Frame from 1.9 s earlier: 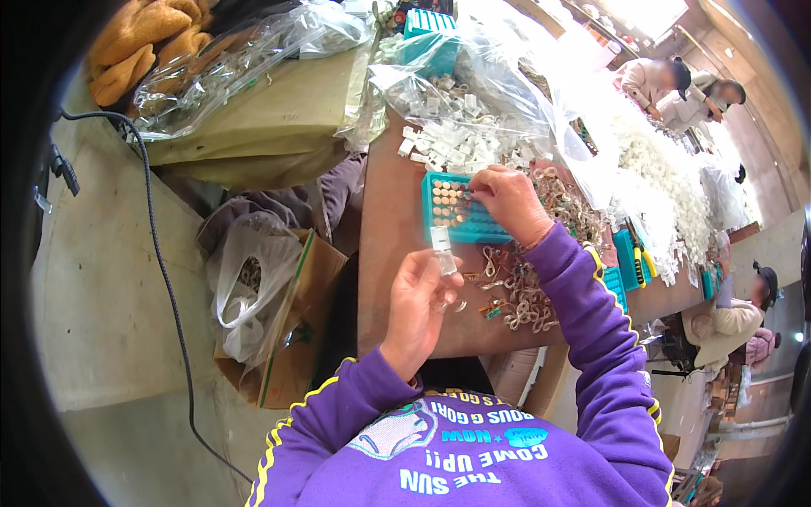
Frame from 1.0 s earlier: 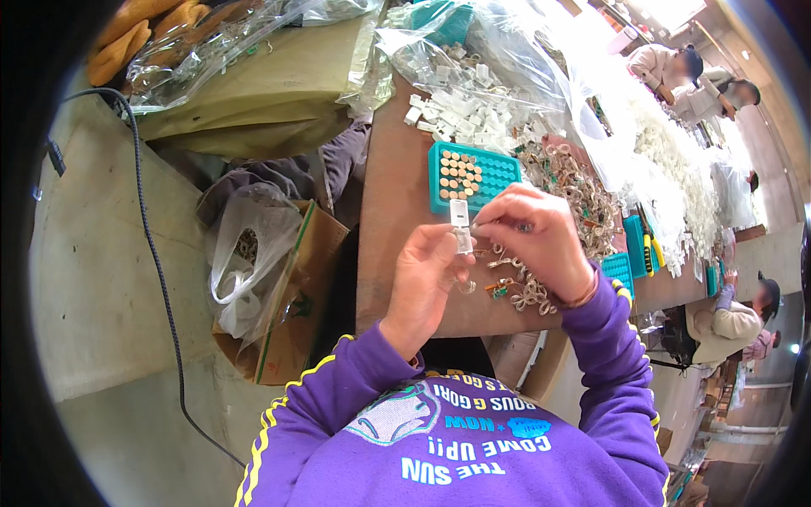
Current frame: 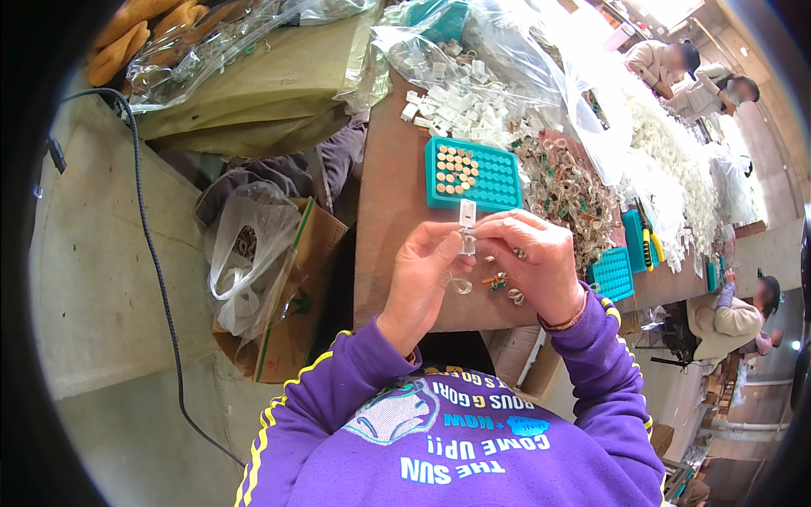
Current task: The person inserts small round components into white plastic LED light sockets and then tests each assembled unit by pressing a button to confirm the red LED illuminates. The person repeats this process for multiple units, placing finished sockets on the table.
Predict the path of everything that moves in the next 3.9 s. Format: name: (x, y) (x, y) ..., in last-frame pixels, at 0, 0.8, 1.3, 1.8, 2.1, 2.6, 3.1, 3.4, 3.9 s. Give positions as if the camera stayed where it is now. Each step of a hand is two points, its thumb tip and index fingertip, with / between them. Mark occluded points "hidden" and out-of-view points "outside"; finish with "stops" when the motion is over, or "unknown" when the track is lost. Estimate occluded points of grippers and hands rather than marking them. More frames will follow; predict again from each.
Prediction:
white plastic LED socket: (468, 226) (453, 221) (453, 219) (463, 227) (455, 221) (471, 233) (472, 262) (478, 267) (460, 260)
left hand: (453, 237)/(458, 229) (439, 227)/(448, 223) (439, 228)/(444, 223) (451, 235)/(455, 231) (441, 228)/(449, 227) (454, 234)/(463, 232) (457, 243)/(477, 237) (458, 258)/(478, 251) (449, 256)/(458, 249)
right hand: (485, 244)/(484, 236) (494, 166)/(487, 152) (479, 165)/(479, 160) (475, 240)/(475, 230) (467, 261)/(465, 229) (490, 249)/(488, 214) (473, 279)/(478, 242) (481, 281)/(482, 257) (468, 273)/(474, 260)

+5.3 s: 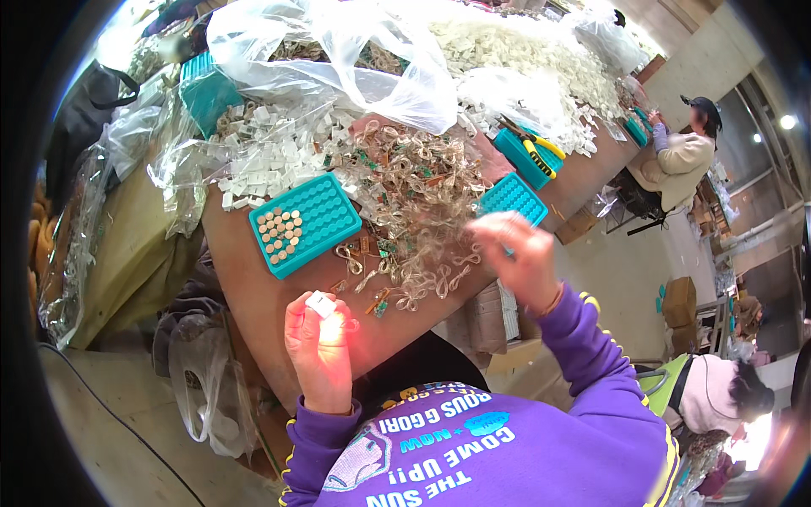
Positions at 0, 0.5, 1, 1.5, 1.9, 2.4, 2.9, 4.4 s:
white plastic LED socket: (322, 305) (324, 305) (326, 305) (312, 302) (317, 298) hidden hidden (346, 306)
left hand: (305, 312)/(308, 290) (312, 310)/(313, 294) (308, 309)/(315, 293) (302, 308)/(302, 286) (326, 309)/(323, 283) (352, 300)/(347, 272) (362, 299)/(355, 270) (330, 305)/(342, 285)
right hand: (481, 240)/(472, 227) (484, 159)/(479, 151) (494, 148)/(492, 146) (490, 176)/(479, 171) (327, 297)/(334, 289) (319, 284)/(330, 280) (321, 305)/(329, 299) (357, 299)/(353, 297)

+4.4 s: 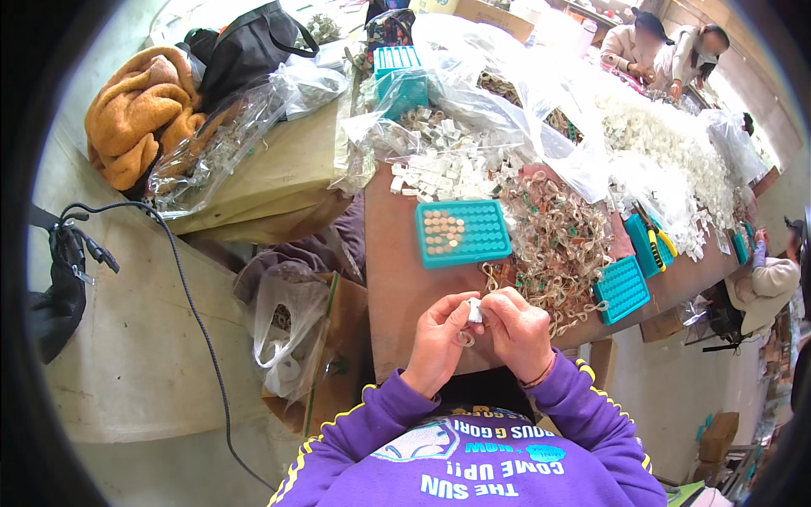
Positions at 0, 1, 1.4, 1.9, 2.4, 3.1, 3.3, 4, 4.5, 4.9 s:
white plastic LED socket: hidden hidden (389, 179) (400, 276) (430, 327) (418, 335) (419, 338) (432, 334) stops
coiled LED wire with small circuit board: hidden hidden (491, 286) (488, 284) (485, 337) (477, 350) (480, 355) (475, 353) (483, 346) (487, 343)
left hand: (461, 305)/(475, 294) (397, 171)/(397, 162) (383, 186)/(375, 171) (399, 277)/(407, 256) (466, 324)/(466, 310) (455, 324)/(455, 311) (456, 327)/(459, 317) (471, 333)/(470, 319) (469, 331)/(470, 319) (466, 329)/(463, 317)
right hand: (487, 308)/(485, 305) (556, 339)/(559, 335) (507, 299)/(497, 286) (491, 284)/(490, 276) (477, 331)/(478, 308) (484, 344)/(484, 340) (484, 348)/(482, 344) (486, 352)/(485, 350) (484, 337)/(480, 336) (489, 341)/(491, 328)

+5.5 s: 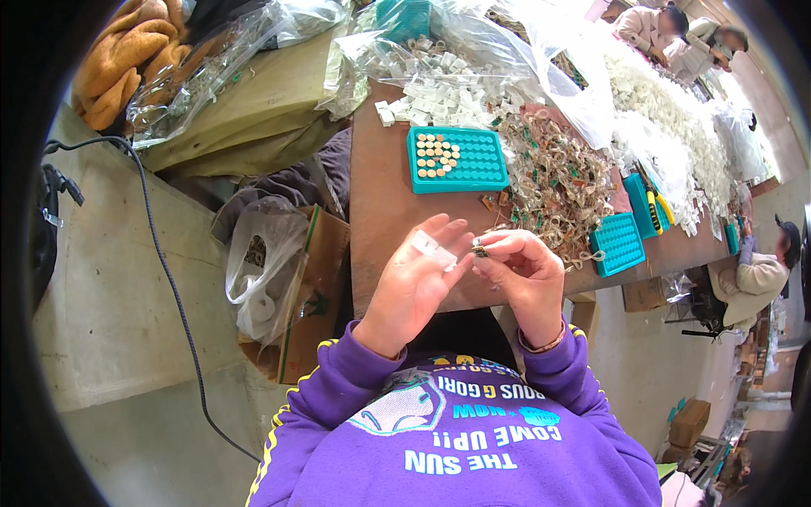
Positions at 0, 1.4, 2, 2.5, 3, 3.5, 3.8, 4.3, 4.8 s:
white plastic LED socket: (433, 251) (477, 266) (453, 240) (446, 236) (449, 243) (453, 247) (454, 244) (450, 237) (449, 235)
coiled LED wire with small circuit board: (482, 255) (479, 309) (476, 288) (462, 299) hidden hidden hidden (478, 281) hidden
left hand: (441, 247)/(449, 217) (472, 292)/(463, 274) (454, 255)/(444, 248) (444, 252)/(434, 247) (445, 245)/(443, 249) (450, 248)/(449, 255) (457, 256)/(445, 254) (451, 258)/(437, 248) (448, 253)/(437, 243)
right hand: (478, 263)/(487, 252) (476, 287)/(476, 282) (466, 275)/(470, 272) (454, 283)/(455, 284) (463, 275)/(465, 276) (461, 265)/(468, 265) (466, 264)/(472, 263) (460, 284)/(462, 280) (459, 282)/(459, 282)

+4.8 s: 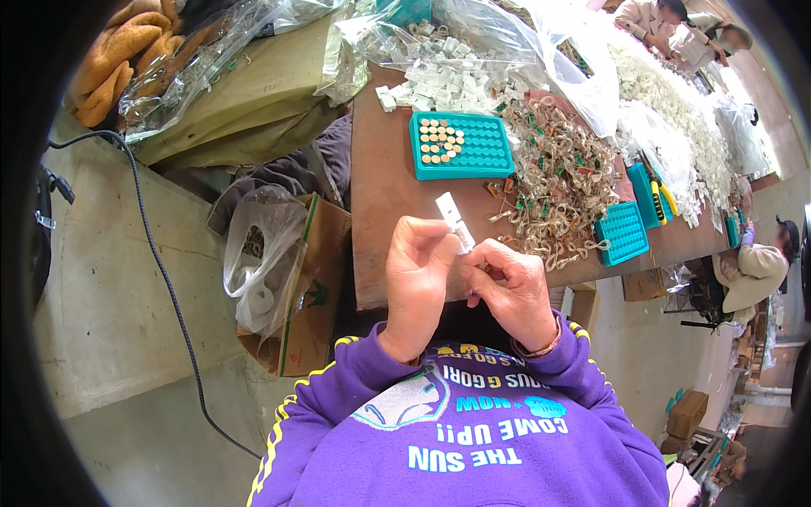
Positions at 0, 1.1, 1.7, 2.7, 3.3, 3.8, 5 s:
white plastic LED socket: (455, 223) (457, 219) (431, 191) (439, 190) (445, 193) (450, 195) (442, 193)
left hand: (454, 242)/(443, 231) (442, 228)/(450, 227) (420, 198)/(424, 196) (422, 202)/(432, 189) (433, 203)/(438, 194) (436, 205)/(445, 197) (427, 202)/(434, 194)
right hand: (465, 271)/(465, 271) (467, 255)/(466, 250) (473, 131)/(469, 120) (469, 148)/(475, 138) (456, 209)/(459, 202) (465, 203)/(462, 195) (461, 187)/(463, 181)

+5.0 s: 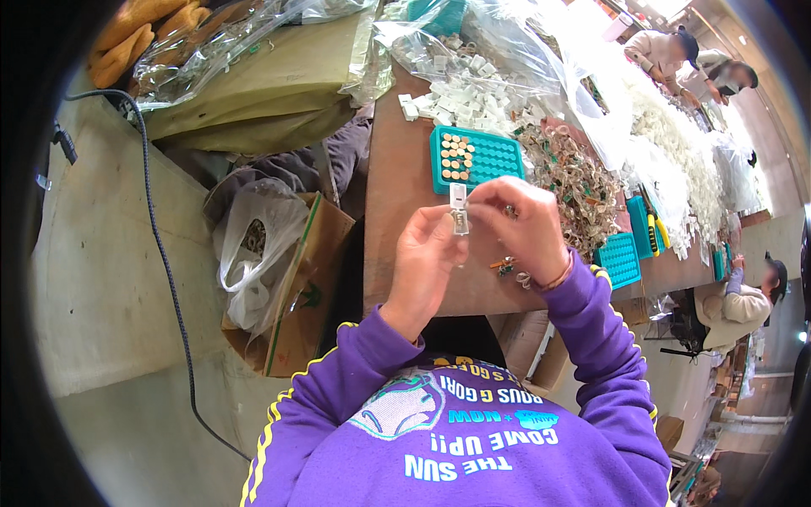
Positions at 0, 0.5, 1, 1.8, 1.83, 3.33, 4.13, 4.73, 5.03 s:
white plastic LED socket: (459, 209) (465, 211) (459, 210) (493, 231) (494, 232) (486, 248) (472, 243) (476, 247) (473, 240)
coiled LED wire with small circuit board: hidden (459, 263) (460, 265) (468, 281) (468, 281) (475, 280) (466, 271) (468, 274) (463, 271)
left hand: (444, 216)/(450, 209) (449, 217)/(456, 210) (446, 214)/(453, 210) (469, 230)/(485, 221) (468, 229)/(486, 221) (468, 237)/(486, 233) (459, 241)/(461, 231) (464, 245)/(464, 235) (460, 239)/(463, 228)
right hand: (478, 205)/(481, 199) (478, 221)/(482, 214) (465, 229)/(470, 213) (491, 231)/(488, 207) (493, 232)/(489, 210) (485, 262)/(490, 234) (619, 201)/(619, 194) (627, 199)/(625, 198) (632, 206)/(634, 196)

